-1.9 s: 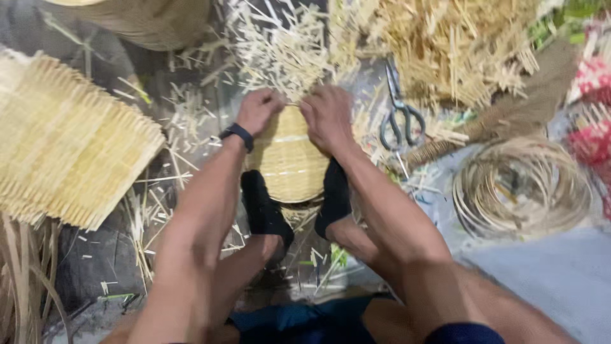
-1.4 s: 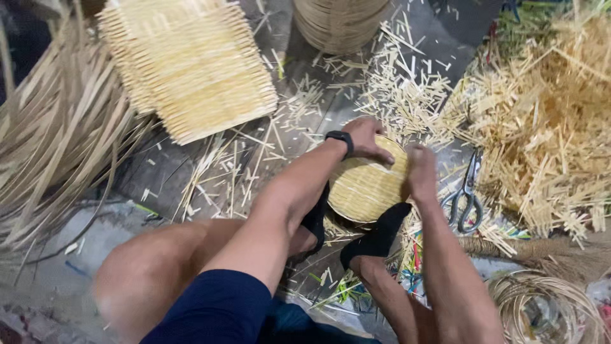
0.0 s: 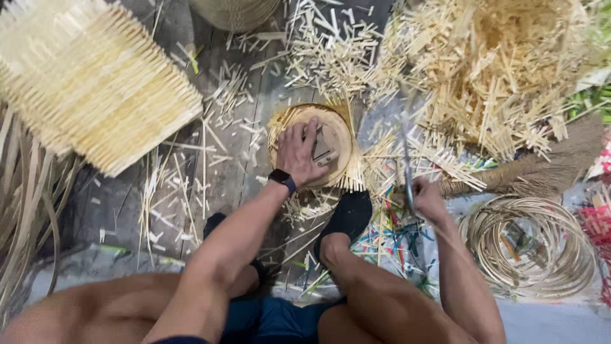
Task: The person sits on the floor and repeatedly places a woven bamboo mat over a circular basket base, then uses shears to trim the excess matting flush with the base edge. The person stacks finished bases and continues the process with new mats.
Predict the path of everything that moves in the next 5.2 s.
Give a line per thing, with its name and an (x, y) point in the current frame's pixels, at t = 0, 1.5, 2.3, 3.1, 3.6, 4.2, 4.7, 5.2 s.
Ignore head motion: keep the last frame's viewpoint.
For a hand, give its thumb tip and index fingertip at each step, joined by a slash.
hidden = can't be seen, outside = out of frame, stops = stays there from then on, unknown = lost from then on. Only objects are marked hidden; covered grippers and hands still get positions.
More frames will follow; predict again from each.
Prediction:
round woven bamboo tray: (311, 146) (325, 151) (324, 154) (321, 152) (316, 152) (314, 150) (317, 151) (318, 153)
round wooden mold with handle: (316, 144) (330, 149) (330, 155) (327, 151) (322, 154) stops
metal shears: (408, 162) (384, 146) (382, 139) (365, 133) (371, 137) stops
left hand: (328, 167)/(315, 116) (345, 173)/(320, 119) (321, 183)/(341, 133) (338, 167)/(306, 120) (323, 183)/(321, 125) (334, 162)/(309, 122) (323, 165)/(312, 118) (344, 167)/(334, 128)
right hand: (399, 193)/(409, 187) (392, 153)/(403, 149) (388, 150)/(403, 144) (377, 149)/(393, 132) (384, 148)/(393, 136) (379, 158)/(399, 146) (380, 157)/(397, 143) (379, 150)/(391, 139)

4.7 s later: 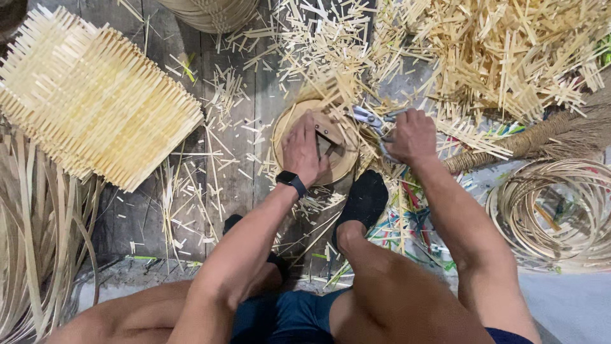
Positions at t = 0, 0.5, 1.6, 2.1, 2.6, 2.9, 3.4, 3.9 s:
round woven bamboo tray: (316, 141) (317, 144) (315, 149) (320, 156) (321, 157) (317, 155) (320, 142) (316, 134)
round wooden mold with handle: (321, 140) (319, 144) (317, 151) (320, 158) (320, 159) (317, 156) (319, 141) (317, 134)
metal shears: (375, 122) (371, 121) (384, 115) (424, 107) stops
left hand: (325, 155)/(306, 109) (345, 155)/(330, 116) (323, 185)/(345, 147) (325, 113)/(317, 113) (328, 111)/(319, 105) (283, 138)/(277, 137) (276, 147)/(286, 144) (290, 157)/(294, 160)
right hand: (385, 139)/(402, 122) (384, 132)/(395, 118) (385, 130)/(401, 128) (376, 145)/(386, 134) (356, 141)/(360, 142) (353, 157)/(356, 160) (359, 165)/(355, 166) (347, 158)/(351, 159)

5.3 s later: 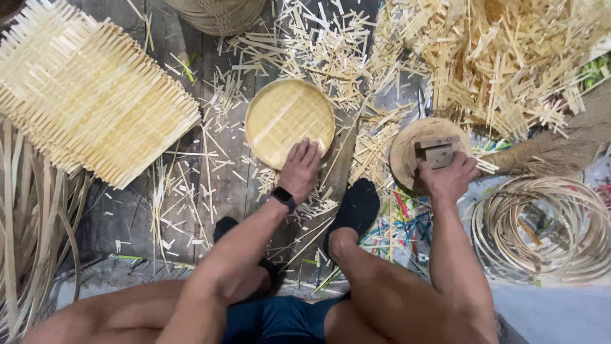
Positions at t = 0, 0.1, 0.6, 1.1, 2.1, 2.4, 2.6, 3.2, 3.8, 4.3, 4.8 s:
round woven bamboo tray: (289, 124) (314, 106) outside outside outside hidden hidden hidden hidden hidden hidden
round wooden mold with handle: (432, 155) (432, 155) (433, 152) (434, 151) (316, 132) (321, 127) (321, 127) hidden hidden hidden hidden
square woven bamboo mat: (97, 94) (97, 94) (97, 94) (97, 94) (97, 94) (107, 83) (95, 74) (305, 131) (319, 126) (324, 122) (331, 115)
left hand: (315, 167)/(321, 148) (304, 163)/(315, 145) outside outside (192, 118)/(183, 97) (161, 136)/(152, 118) (121, 98)/(128, 91) (325, 199)/(326, 187) (279, 126)/(270, 115) (280, 126)/(272, 111) (255, 120)/(217, 95)
right hand: (423, 164)/(456, 155) (424, 163)/(457, 155) (424, 160)/(460, 152) (426, 162)/(462, 155) (355, 145)/(342, 153) (356, 151)/(347, 160) (363, 149)/(352, 158) (373, 142)/(365, 140) (360, 150)/(364, 143) (383, 147)/(395, 140) (595, 242)/(600, 247)

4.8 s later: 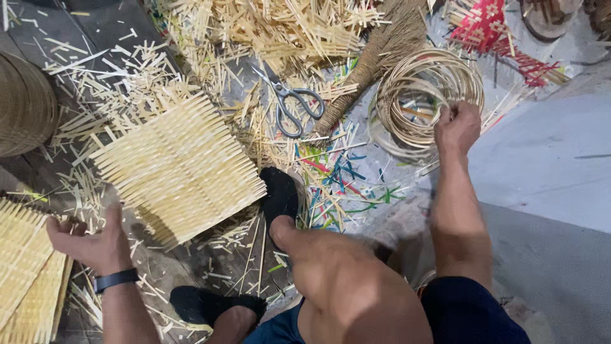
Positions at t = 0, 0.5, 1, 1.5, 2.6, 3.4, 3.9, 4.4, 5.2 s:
square woven bamboo mat: (180, 169) (180, 169) (180, 169) (180, 169) (180, 169) (180, 169) (180, 169) (174, 149) (176, 176)
thin bamboo hoop: (411, 117) (358, 92) (106, 157) (138, 187) (172, 165) (181, 162) (177, 166) (179, 159) (179, 173)
left hand: (113, 213)/(49, 221) (100, 209)/(50, 210) outside/(35, 196) (24, 204)/(49, 217) (130, 188)/(122, 186) (142, 186)/(134, 185) (135, 187)/(124, 188) (139, 133)/(138, 127) (140, 132)/(147, 147)
right hand: (444, 108)/(449, 109) (401, 71)/(407, 64) (207, 251)/(191, 221) (161, 87)/(186, 116) (207, 136)/(206, 127) (215, 135)/(214, 127) (202, 153)/(202, 128) (187, 206)/(154, 192) (152, 127)/(169, 132)

